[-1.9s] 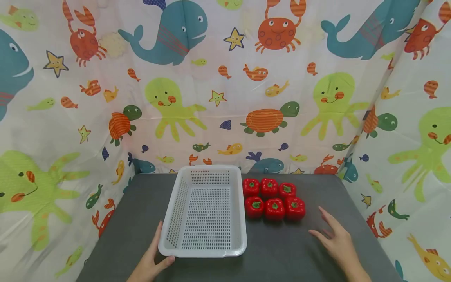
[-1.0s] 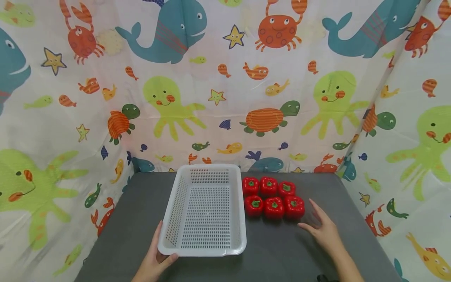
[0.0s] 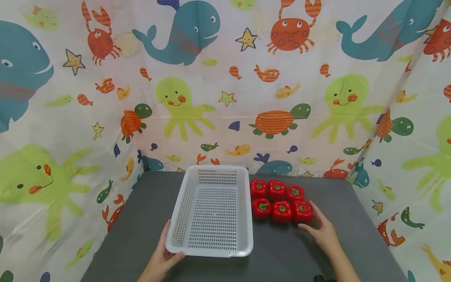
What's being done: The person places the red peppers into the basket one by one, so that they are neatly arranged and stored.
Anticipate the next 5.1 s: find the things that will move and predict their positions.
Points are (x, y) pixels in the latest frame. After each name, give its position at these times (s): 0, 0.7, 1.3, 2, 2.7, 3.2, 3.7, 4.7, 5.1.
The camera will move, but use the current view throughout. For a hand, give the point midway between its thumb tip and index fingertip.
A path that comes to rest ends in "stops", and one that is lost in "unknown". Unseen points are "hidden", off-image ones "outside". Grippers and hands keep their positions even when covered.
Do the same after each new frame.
red bell pepper: (303, 211) (305, 211) (310, 207) (297, 198) (275, 191) (258, 191) (246, 189) (223, 179) (218, 179)
right hand: (304, 209) (307, 208) (312, 204) (298, 196) (277, 189) (261, 189) (249, 187) (227, 176) (223, 176)

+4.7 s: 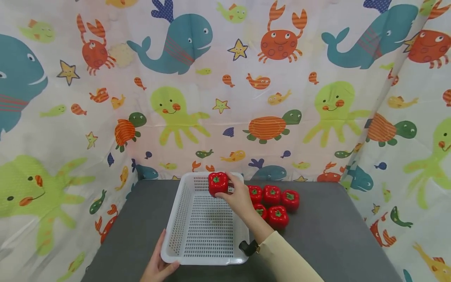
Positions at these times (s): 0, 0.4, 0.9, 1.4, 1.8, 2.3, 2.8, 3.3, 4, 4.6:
red bell pepper: (218, 184) (214, 184) (207, 186) (207, 188) (206, 192) stops
right hand: (223, 181) (218, 182) (211, 184) (210, 186) (210, 191) (211, 191) (211, 189) (212, 185) (213, 182) (218, 182)

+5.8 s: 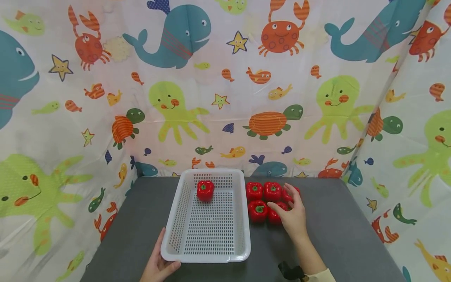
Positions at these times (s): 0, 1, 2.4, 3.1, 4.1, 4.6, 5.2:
red bell pepper: (276, 214) (279, 213) (276, 195) (252, 181) (228, 178) (224, 184) (223, 190)
right hand: (278, 191) (279, 210) (277, 192) (256, 177) (232, 174) (228, 182) (227, 187)

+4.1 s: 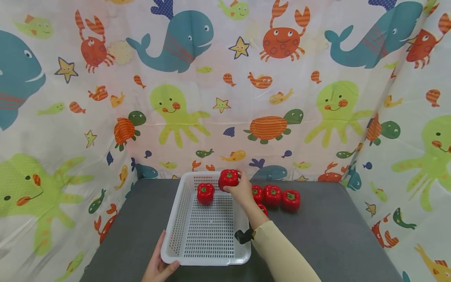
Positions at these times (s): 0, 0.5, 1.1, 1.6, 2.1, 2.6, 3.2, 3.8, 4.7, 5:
red bell pepper: (228, 180) (225, 187) (222, 192) stops
right hand: (233, 176) (228, 184) (228, 190) (227, 190) (228, 189) (231, 186) (237, 182) (257, 183) (264, 208) (261, 211)

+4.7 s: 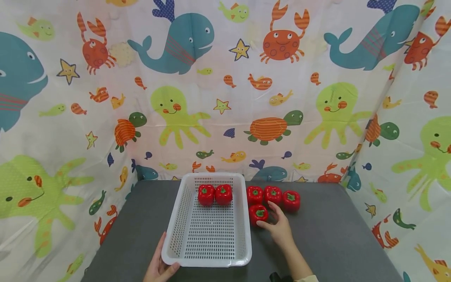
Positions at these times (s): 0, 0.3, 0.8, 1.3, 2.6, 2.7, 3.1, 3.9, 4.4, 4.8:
red bell pepper: (259, 215) (259, 215) (258, 215) (259, 217) (250, 198) (247, 197) (231, 194) (208, 202) (200, 207) (201, 213)
right hand: (264, 209) (262, 212) (264, 213) (264, 214) (256, 195) (252, 194) (236, 190) (211, 196) (204, 202) (204, 209)

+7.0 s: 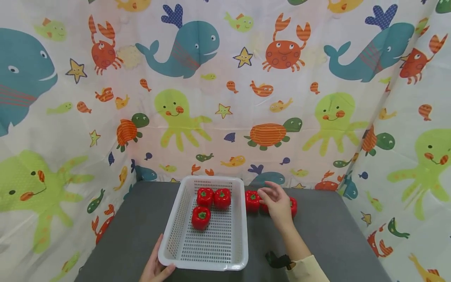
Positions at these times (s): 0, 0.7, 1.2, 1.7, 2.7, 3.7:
red bell pepper: (292, 206) (292, 206) (289, 205) (291, 207) (277, 191) (234, 202)
right hand: (263, 185) (293, 199) (291, 204) (294, 205) (281, 188) (239, 200)

